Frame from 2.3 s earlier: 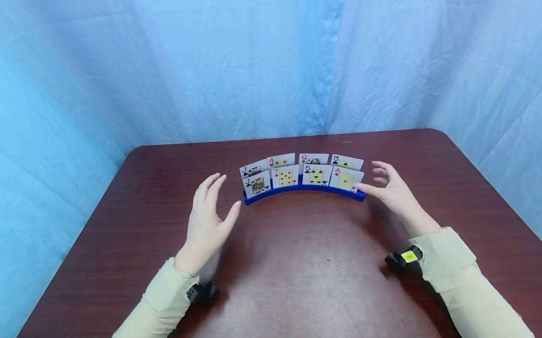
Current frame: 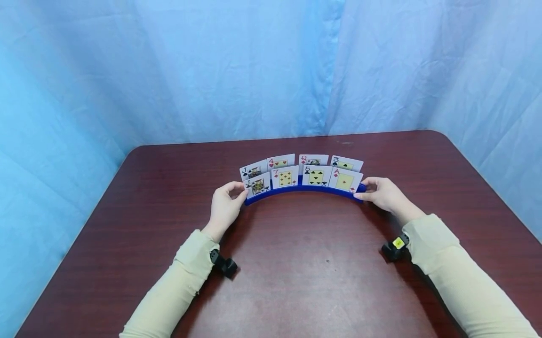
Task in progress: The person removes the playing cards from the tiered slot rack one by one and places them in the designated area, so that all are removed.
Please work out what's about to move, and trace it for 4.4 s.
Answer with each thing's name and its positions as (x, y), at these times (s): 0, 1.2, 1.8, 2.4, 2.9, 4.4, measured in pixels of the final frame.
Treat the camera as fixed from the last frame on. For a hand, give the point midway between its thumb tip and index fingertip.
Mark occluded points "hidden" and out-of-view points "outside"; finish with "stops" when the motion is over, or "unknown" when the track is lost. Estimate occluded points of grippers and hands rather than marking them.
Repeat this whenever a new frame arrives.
jack of clubs playing card: (258, 186) (214, 190) (168, 198) (131, 209) (125, 214) (123, 215)
left hand: (253, 189) (208, 188) (163, 190) (129, 203) (122, 210) (125, 211)

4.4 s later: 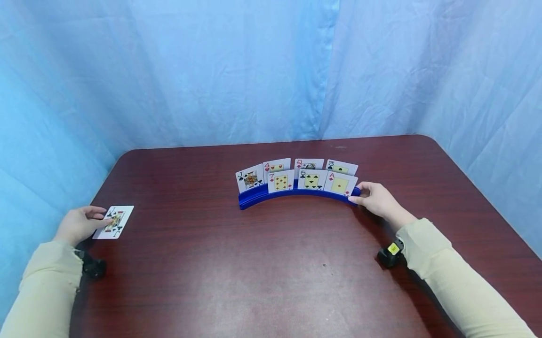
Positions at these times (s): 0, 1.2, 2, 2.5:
left hand: (115, 217) (129, 183) (174, 169) (204, 173)

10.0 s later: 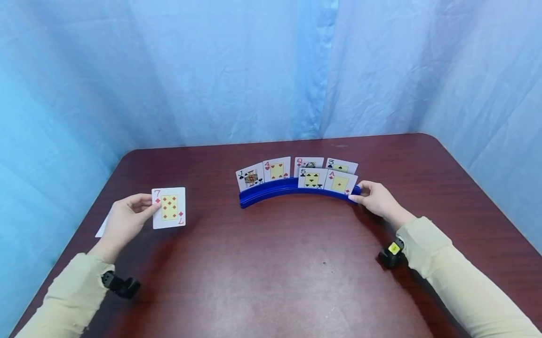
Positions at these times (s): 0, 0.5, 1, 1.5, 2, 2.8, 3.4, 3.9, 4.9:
seven of diamonds playing card: (169, 207) (149, 213) (145, 218) (144, 220) (144, 221) (143, 220) (147, 222) stops
left hand: (164, 201) (144, 206) (142, 210) (143, 212) (143, 214) (142, 215) (141, 214) (143, 205) (180, 183)

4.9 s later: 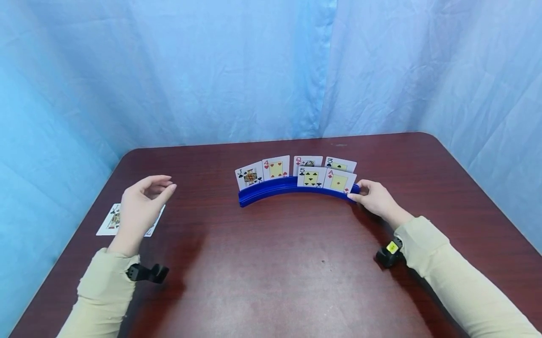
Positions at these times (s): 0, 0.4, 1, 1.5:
left hand: (180, 182) (214, 177) (271, 173) (294, 175)

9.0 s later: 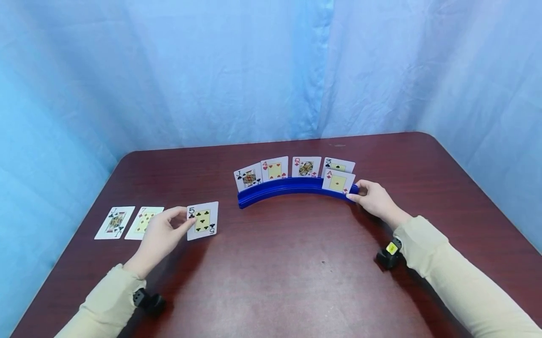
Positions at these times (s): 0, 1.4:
five of spades playing card: (202, 221) (170, 224)
left hand: (200, 218) (169, 212)

